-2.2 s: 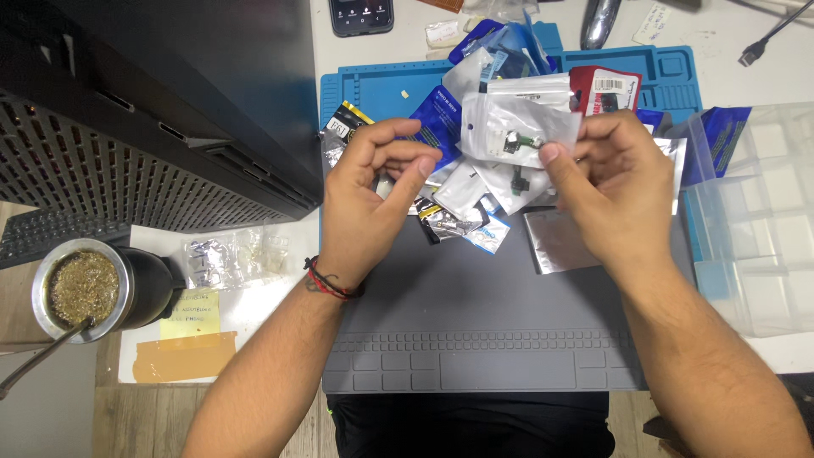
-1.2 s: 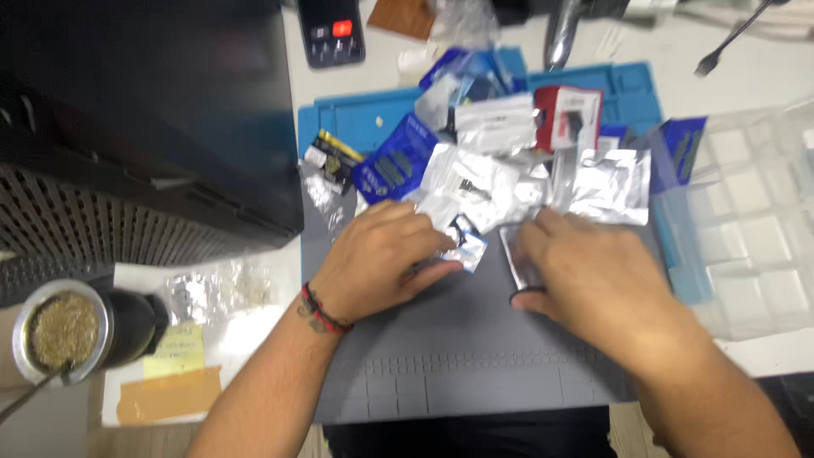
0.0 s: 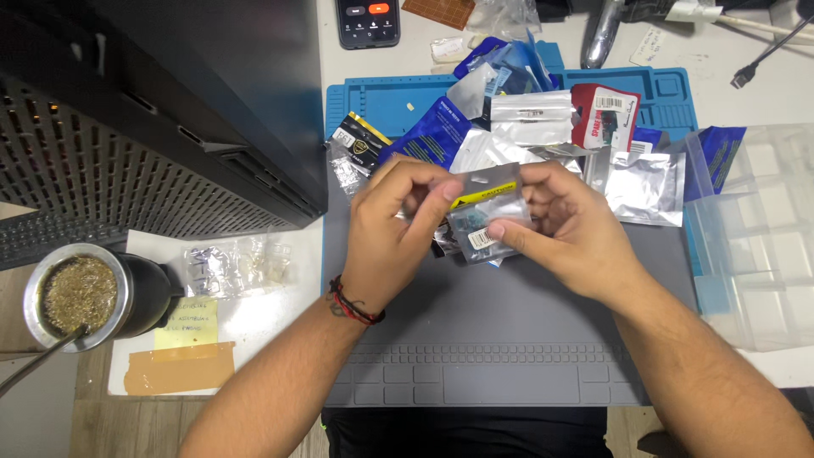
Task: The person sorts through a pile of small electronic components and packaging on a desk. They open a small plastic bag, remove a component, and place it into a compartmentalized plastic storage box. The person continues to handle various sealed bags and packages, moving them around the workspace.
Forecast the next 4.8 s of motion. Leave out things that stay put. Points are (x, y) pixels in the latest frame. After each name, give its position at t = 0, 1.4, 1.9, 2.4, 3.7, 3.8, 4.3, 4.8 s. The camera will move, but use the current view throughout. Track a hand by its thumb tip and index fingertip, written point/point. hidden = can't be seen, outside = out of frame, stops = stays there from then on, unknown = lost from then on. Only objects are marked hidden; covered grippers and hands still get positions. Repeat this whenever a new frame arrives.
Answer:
grey bag with yellow stripe and barcode: (490, 212) (446, 158) (438, 174) (414, 189) (417, 183) stops
small crinkled clear plastic bag: (346, 169) (346, 169) (346, 169) (346, 169) (475, 206) (485, 206) (493, 210) (475, 193)
left hand: (454, 188)/(456, 185) (420, 159)/(401, 133) (410, 168)/(413, 142) (384, 161)/(372, 133) (428, 207)/(431, 222) (443, 196)/(449, 211) (447, 177)/(457, 186) (465, 205)/(453, 197)
right hand: (494, 231)/(505, 187) (611, 154)/(613, 132) (532, 191)/(543, 172) (527, 193)/(527, 180) (489, 237)/(510, 158) (488, 237)/(505, 164) (497, 237)/(513, 202) (507, 208)/(523, 205)

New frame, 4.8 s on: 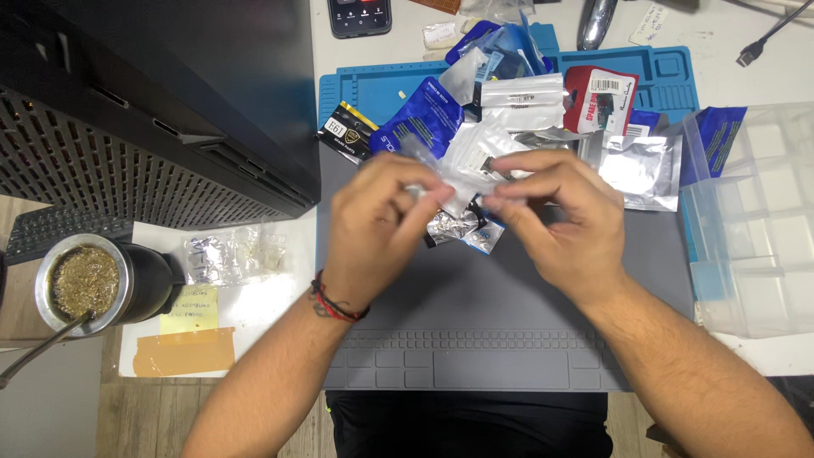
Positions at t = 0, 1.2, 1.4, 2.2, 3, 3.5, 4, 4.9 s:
grey bag with yellow stripe and barcode: (382, 171) (382, 171) (382, 171) (382, 171) (382, 171) (382, 171) (382, 171) (394, 184)
small crinkled clear plastic bag: (458, 181) (469, 222) (467, 213) (471, 210) (468, 208) (470, 206) (470, 205) (369, 195)
left hand: (447, 193)/(435, 185) (456, 203)/(457, 191) (459, 207)/(469, 194) (460, 204)/(446, 192) (463, 209)/(469, 200) (461, 206)/(471, 201) (466, 207)/(471, 199) (361, 187)/(354, 186)
right hand: (491, 195)/(506, 192) (482, 209)/(477, 194) (477, 205)/(481, 186) (490, 204)/(480, 194) (466, 209)/(470, 193) (475, 200)/(481, 194) (479, 205)/(486, 194) (529, 229)/(536, 235)

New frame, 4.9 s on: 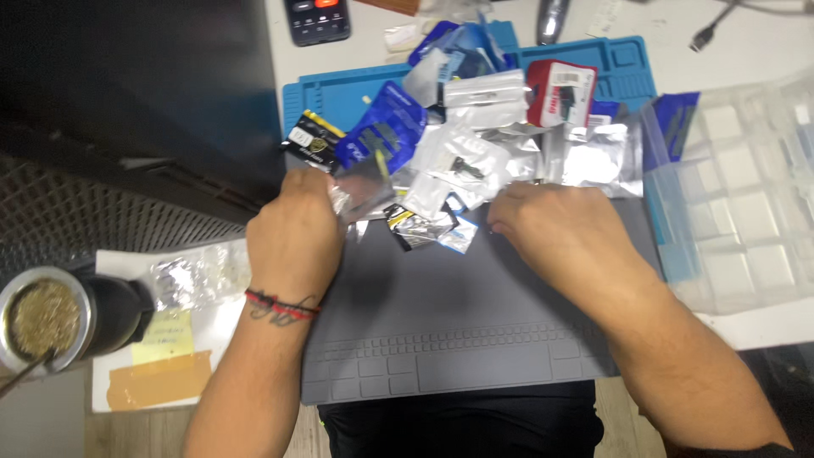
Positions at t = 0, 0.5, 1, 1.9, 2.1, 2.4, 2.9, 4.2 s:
grey bag with yellow stripe and barcode: (362, 188) (354, 179) (347, 177) stops
small crinkled clear plastic bag: (338, 201) (320, 204) (298, 207) stops
small yellow-green flex component: hidden hidden (479, 237) (502, 198) (675, 187) (692, 185) (683, 190) (692, 212)
left hand: (330, 194)/(323, 194) (321, 195)/(320, 175) (448, 229)/(451, 210) (424, 217)/(416, 182) (432, 227)/(430, 202) (448, 235)/(446, 220) (452, 240)/(449, 230) (453, 240)/(445, 248)
right hand: (501, 224)/(509, 229) (476, 220)/(479, 223) (456, 216)/(463, 209) (531, 206)/(534, 199) (693, 208)/(694, 195) (714, 214)/(715, 211) (711, 206)/(710, 202) (702, 200)/(694, 189)

